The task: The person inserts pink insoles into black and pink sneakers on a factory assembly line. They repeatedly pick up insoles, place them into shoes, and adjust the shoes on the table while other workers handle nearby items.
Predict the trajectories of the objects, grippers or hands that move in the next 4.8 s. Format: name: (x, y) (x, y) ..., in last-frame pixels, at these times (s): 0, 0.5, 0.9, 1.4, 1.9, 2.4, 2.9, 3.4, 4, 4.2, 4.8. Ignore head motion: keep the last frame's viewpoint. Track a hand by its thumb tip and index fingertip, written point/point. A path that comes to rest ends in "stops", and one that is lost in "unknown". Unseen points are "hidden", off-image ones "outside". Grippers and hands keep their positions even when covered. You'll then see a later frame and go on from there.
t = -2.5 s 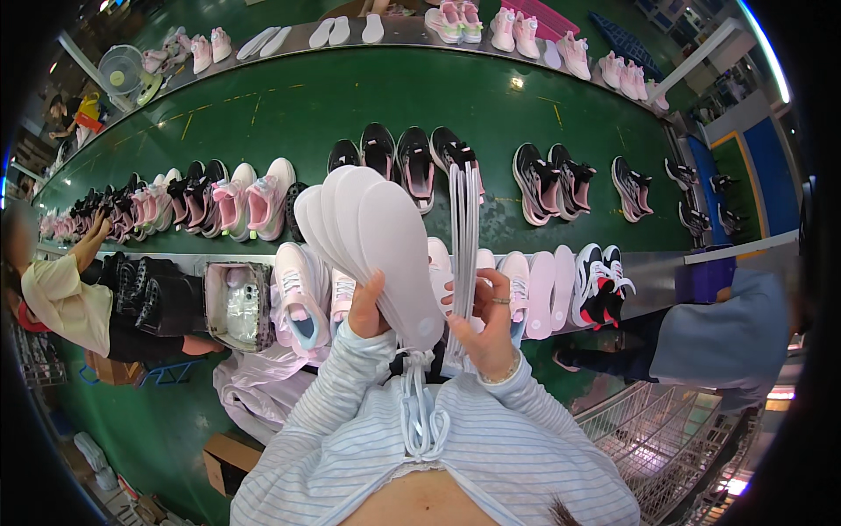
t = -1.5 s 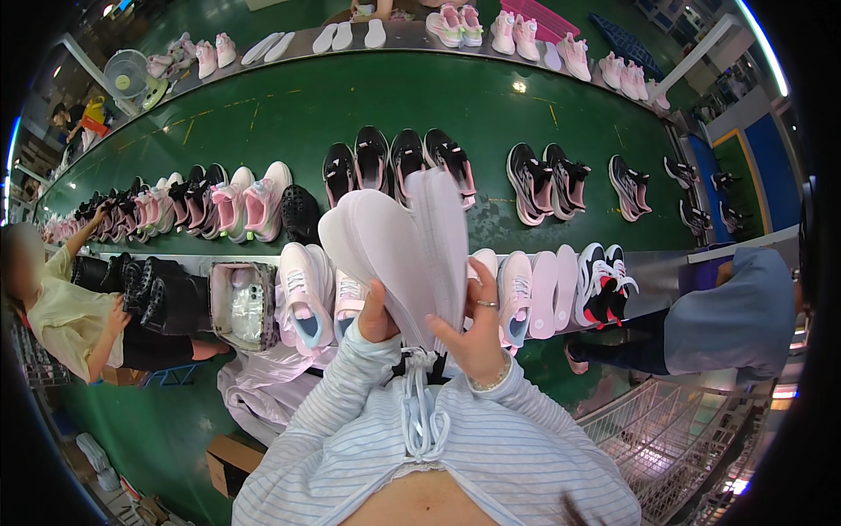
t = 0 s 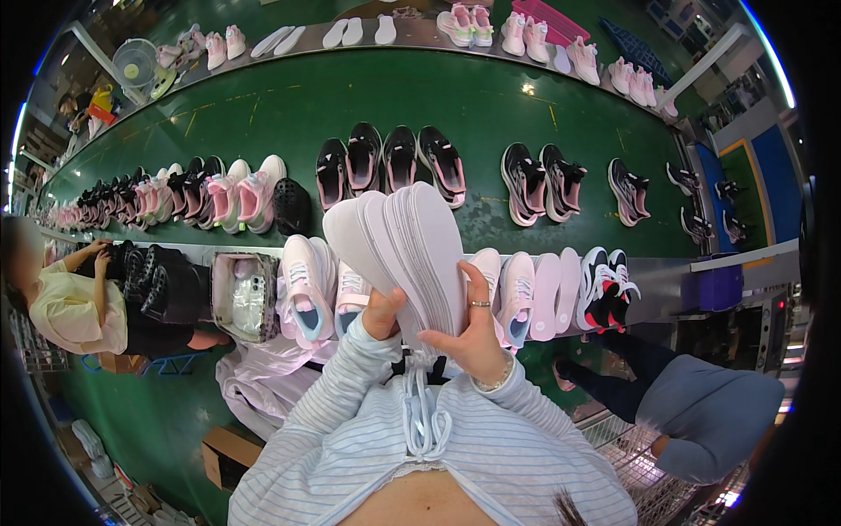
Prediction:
thick stack of pink insoles: (427, 260) (496, 255) (443, 256) (461, 245) (450, 251) (505, 242) (493, 260) (437, 277) (440, 287) (438, 281) (425, 303)
thin stack of pink insoles: (365, 252) (390, 266) (383, 247) (388, 259) (379, 252) (401, 254) (326, 258) (391, 293) (520, 296) (493, 301) (531, 298)
left hand: (394, 295)/(421, 257) (378, 292)/(417, 257) (395, 276)/(445, 260) (406, 272)/(422, 256) (419, 286)/(423, 257) (394, 277)/(403, 255) (347, 265)/(354, 244) (396, 301)/(389, 289) (432, 298)/(406, 275) (449, 294)/(406, 269) (385, 300)/(407, 291)
right hand: (429, 331)/(461, 267) (485, 313)/(511, 265) (436, 323)/(477, 262) (452, 320)/(498, 262) (452, 331)/(489, 265) (484, 315)/(528, 265) (490, 307)/(514, 261) (430, 326)/(458, 285) (528, 296)/(522, 290) (489, 301)/(503, 279) (526, 292)/(520, 282)

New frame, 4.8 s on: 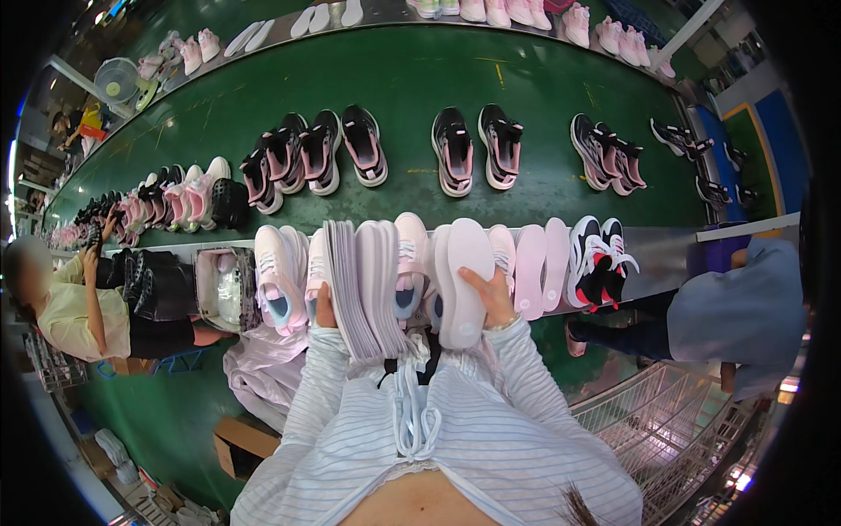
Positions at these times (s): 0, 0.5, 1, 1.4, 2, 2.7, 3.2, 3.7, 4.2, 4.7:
thick stack of pink insoles: (363, 287) (382, 277) (374, 268) (415, 278) (434, 276) stops
thin stack of pink insoles: (464, 280) (466, 269) (479, 259) (452, 276) (471, 277) stops
black and pink sneaker: (261, 174) (261, 174) (261, 174) (261, 174) (252, 166) (279, 155) (345, 160) (331, 161) (353, 158) (331, 159)
black and pink sneaker: (288, 153) (288, 153) (288, 153) (288, 153) (278, 153) (308, 159) (373, 151) stops
black and pink sneaker: (322, 151) (322, 151) (322, 151) (322, 151) (322, 151) (342, 154) (403, 140) stops
black and pink sneaker: (364, 145) (364, 145) (364, 145) (364, 145) (364, 145) (376, 151) (435, 135) stops
pink insole: hidden hidden hidden hidden (540, 259) (560, 264) (427, 177) (344, 171) hidden hidden
left hand: (325, 285)/(349, 274) (360, 275)/(384, 266) (366, 267)/(382, 256) (416, 280)/(395, 253) (272, 186)/(254, 178) (298, 174)/(284, 162) (347, 176)/(329, 160) (338, 153)/(333, 156) (329, 166)/(332, 159) (332, 169)/(332, 167)
right hand: (466, 272)/(464, 261) (464, 270)/(470, 253) (476, 259)/(483, 241) (447, 283)/(479, 264) (527, 279)/(550, 258) (541, 293)/(565, 271) (450, 209)/(450, 198) (352, 183)/(357, 183) (333, 161)/(341, 158) (337, 201)/(340, 199)

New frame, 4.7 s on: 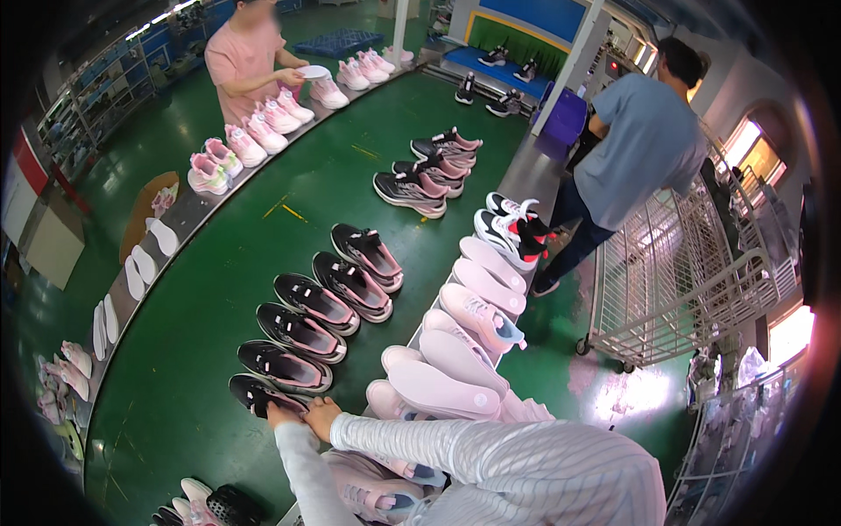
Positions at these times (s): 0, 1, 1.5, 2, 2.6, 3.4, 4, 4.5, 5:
black and pink sneaker: (267, 397) (258, 414) stops
black and pink sneaker: (285, 367) (288, 368) (295, 372) (291, 378) (283, 366) (282, 384) (297, 384) (291, 392) (292, 394)
black and pink sneaker: (301, 333) (301, 333) (301, 333) (301, 333) (301, 333) (301, 333) (295, 344) (320, 319) (325, 319)
black and pink sneaker: (317, 304) (317, 304) (317, 304) (317, 304) (317, 304) (317, 304) (307, 312) (337, 288) (341, 283)
black and pink sneaker: (352, 287) (352, 287) (352, 287) (352, 287) (352, 287) (352, 287) (352, 287) (371, 267) (374, 262)
black and pink sneaker: (367, 258) (367, 258) (367, 258) (367, 258) (367, 258) (367, 258) (367, 258) (380, 239) (384, 235)
pink insole: (491, 263) (489, 248) (493, 249) (310, 389) hidden hidden hidden hidden hidden
left hand: (274, 401)/(272, 400) (300, 395)/(288, 396) (313, 388)/(292, 386) (280, 375)/(264, 376) (289, 386)/(269, 378) (309, 381)/(300, 380) (328, 402)/(325, 400) (321, 399)/(318, 399) (320, 417)/(319, 410)
right hand: (309, 421)/(308, 417) (494, 273)/(498, 250) (506, 274)/(515, 248) (336, 368)/(336, 363) (294, 383)/(292, 378) (337, 401)/(340, 395) (325, 353)/(325, 330) (341, 300)/(350, 296) (468, 246)/(468, 237)

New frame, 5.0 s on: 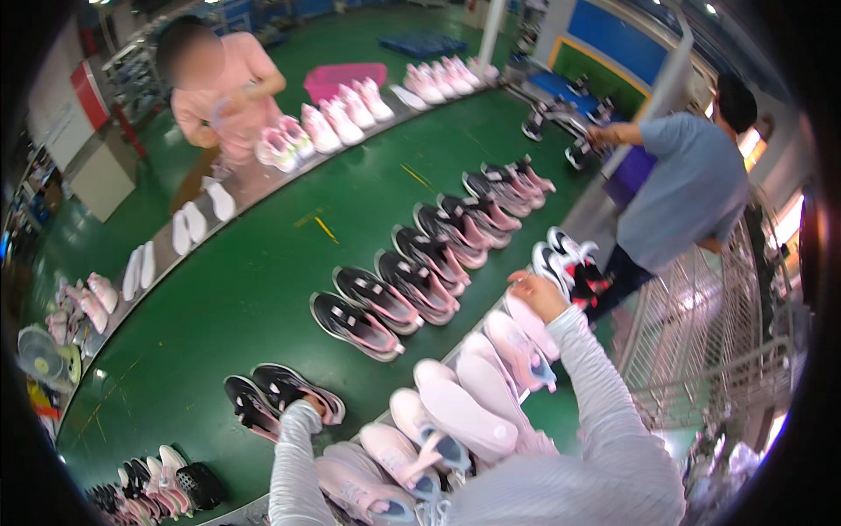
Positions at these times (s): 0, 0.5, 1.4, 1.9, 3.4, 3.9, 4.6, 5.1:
black and pink sneaker: (356, 326) (356, 326) (356, 326) (352, 324) (333, 333) (333, 347) (326, 348) (338, 348)
pink insole: (538, 305) (538, 302) (416, 324) (370, 329) hidden hidden hidden hidden
pink insole: hidden hidden hidden hidden (552, 290) (552, 290) (544, 282) (555, 238)
left hand: (320, 421)/(321, 413) (291, 405)/(293, 402) (292, 414)/(289, 418) (333, 412)/(312, 402) (361, 346)/(356, 347) (358, 368)/(356, 372) (306, 360)/(308, 350) (348, 357)/(344, 360)
right hand: (510, 294)/(512, 284) (533, 340)/(538, 310) (461, 330)/(452, 310) (377, 334)/(380, 332) (378, 371)/(380, 366) (436, 301)/(429, 299) (545, 307)/(557, 289) (561, 263)/(570, 238)

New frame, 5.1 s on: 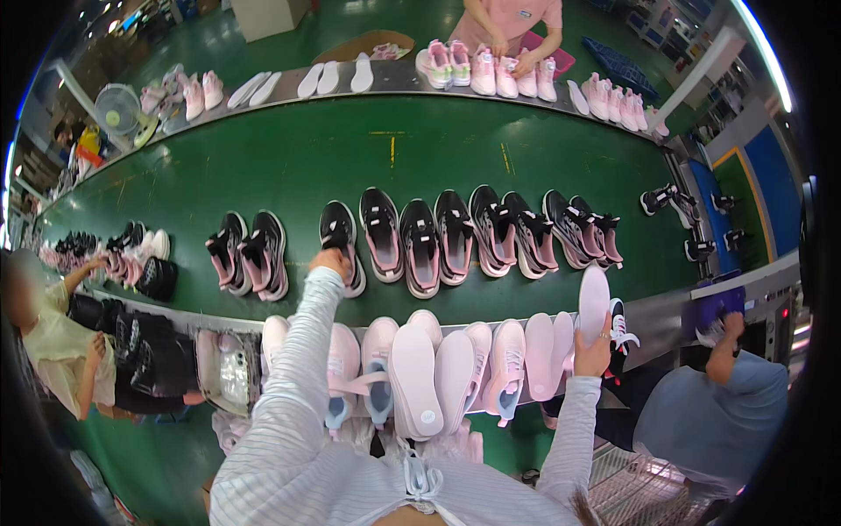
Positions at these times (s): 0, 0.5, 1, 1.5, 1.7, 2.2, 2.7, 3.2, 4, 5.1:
black and pink sneaker: (340, 246) (327, 235) stops
black and pink sneaker: (381, 234) (381, 234) (372, 221) (372, 218) (371, 219) (376, 220) (365, 227) (363, 235) (341, 241) (361, 242)
black and pink sneaker: (419, 247) (419, 247) (419, 247) (419, 247) (419, 247) (419, 247) (419, 247) (407, 235) (378, 250) (415, 248)
pink insole: (593, 306) (402, 258) hidden hidden hidden hidden hidden hidden hidden hidden
pink insole: hidden hidden hidden hidden hidden hidden (553, 350) (553, 350) (564, 333) (418, 262)
left hand: (342, 259)/(337, 260) (219, 351)/(214, 345) (379, 214)/(373, 200) (374, 208)/(370, 199) (371, 206)/(367, 198) (371, 209)/(366, 204) (377, 251)/(377, 244) (349, 271)/(350, 269) (333, 238)/(338, 232) (354, 290)/(352, 269)
right hand: (581, 335)/(608, 320) (409, 255)/(410, 259) (384, 248)/(392, 251) (379, 238)/(383, 240) (376, 236)/(378, 238) (372, 240)/(376, 244) (378, 281)/(384, 281) (392, 262)/(392, 263) (554, 367)/(575, 360) (417, 269)/(420, 273)

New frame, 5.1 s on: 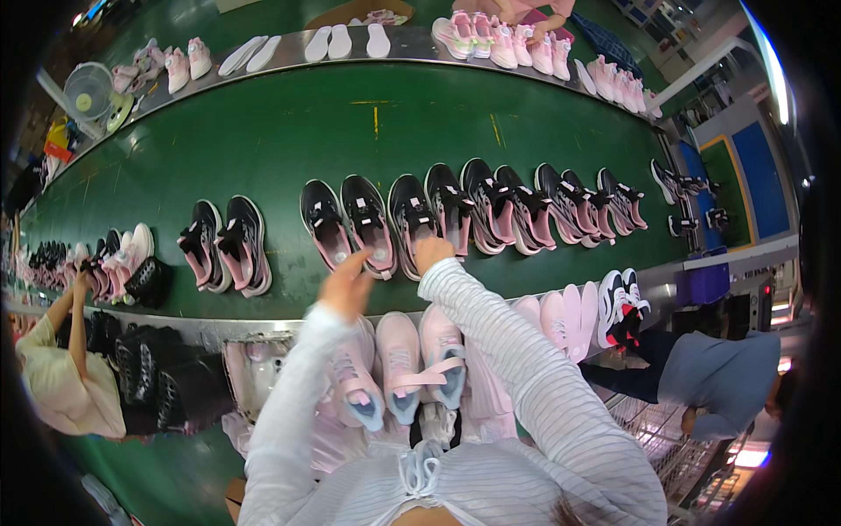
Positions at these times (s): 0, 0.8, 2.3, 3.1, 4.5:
black and pink sneaker: (413, 224) (398, 215) (382, 230) stops
black and pink sneaker: (449, 210) (449, 210) (428, 213) (518, 220) (457, 210)
pink insole: (589, 316) (589, 316) (584, 301) (543, 288) hidden
left hand: (361, 280)/(356, 256) (400, 210)/(389, 212) (434, 235)/(427, 222) (544, 282)/(532, 257) (464, 215)/(454, 214)
right hand: (422, 248)/(424, 252) (392, 238)/(398, 240) (592, 314)/(598, 314) (568, 322)/(577, 291) (449, 230)/(450, 222)

